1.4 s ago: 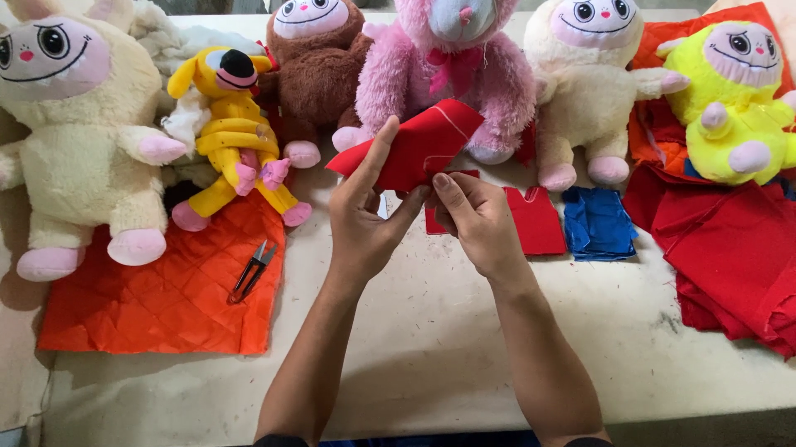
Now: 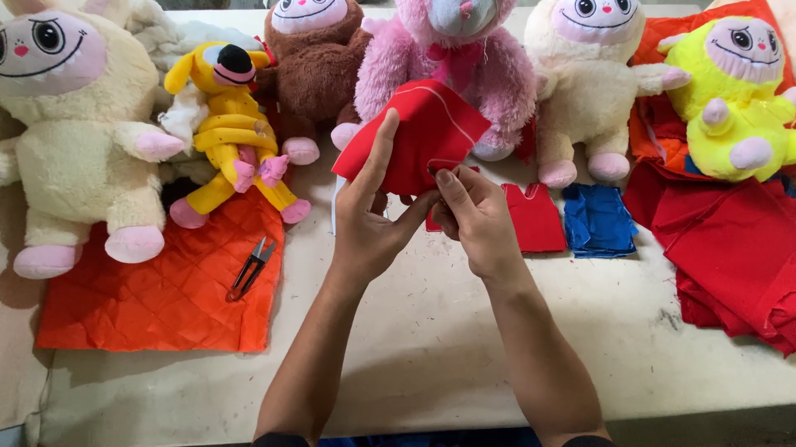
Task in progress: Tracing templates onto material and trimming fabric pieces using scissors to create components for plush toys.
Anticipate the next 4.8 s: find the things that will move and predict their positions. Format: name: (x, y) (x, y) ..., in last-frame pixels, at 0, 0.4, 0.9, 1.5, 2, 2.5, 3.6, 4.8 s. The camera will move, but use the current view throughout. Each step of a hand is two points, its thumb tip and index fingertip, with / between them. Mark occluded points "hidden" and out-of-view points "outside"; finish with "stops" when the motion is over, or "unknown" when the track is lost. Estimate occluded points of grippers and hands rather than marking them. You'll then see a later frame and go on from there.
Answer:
red fabric piece with white traced outline: (417, 137) (410, 134) (446, 182) (430, 170) (417, 155) (422, 161) (430, 164) (437, 171)
dark thread snips with green handle: (437, 178) (439, 183) (517, 165) (513, 155) (436, 186) (430, 185) hidden hidden
left hand: (439, 192)/(386, 116) (427, 192)/(369, 108) (431, 213)/(435, 156) (413, 171)/(410, 144) (409, 172)/(387, 127) (420, 182)/(394, 124) (426, 188)/(404, 126) (431, 202)/(418, 136)
right hand: (444, 164)/(430, 193) (449, 172)/(436, 192) (482, 172)/(481, 176) (506, 154)/(498, 151) (451, 176)/(446, 226) (438, 174)/(438, 230) (441, 176)/(444, 229) (438, 177)/(433, 224)

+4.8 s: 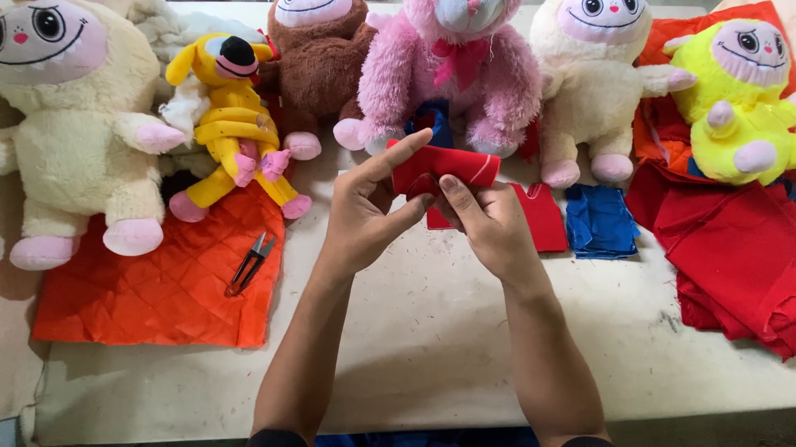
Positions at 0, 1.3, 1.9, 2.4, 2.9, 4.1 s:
red fabric piece with white traced outline: (443, 168) (463, 200) (474, 216) (476, 221) (478, 230) (421, 156)
left hand: (436, 199)/(424, 132) (426, 239)/(438, 173) (427, 253)/(450, 188) (426, 259)/(455, 196) (426, 271)/(461, 212) (422, 199)/(407, 126)
right hand: (444, 174)/(437, 222) (439, 211)/(449, 235) (447, 241)/(453, 228) (453, 249)/(455, 236) (455, 252)/(455, 241) (454, 188)/(454, 180)

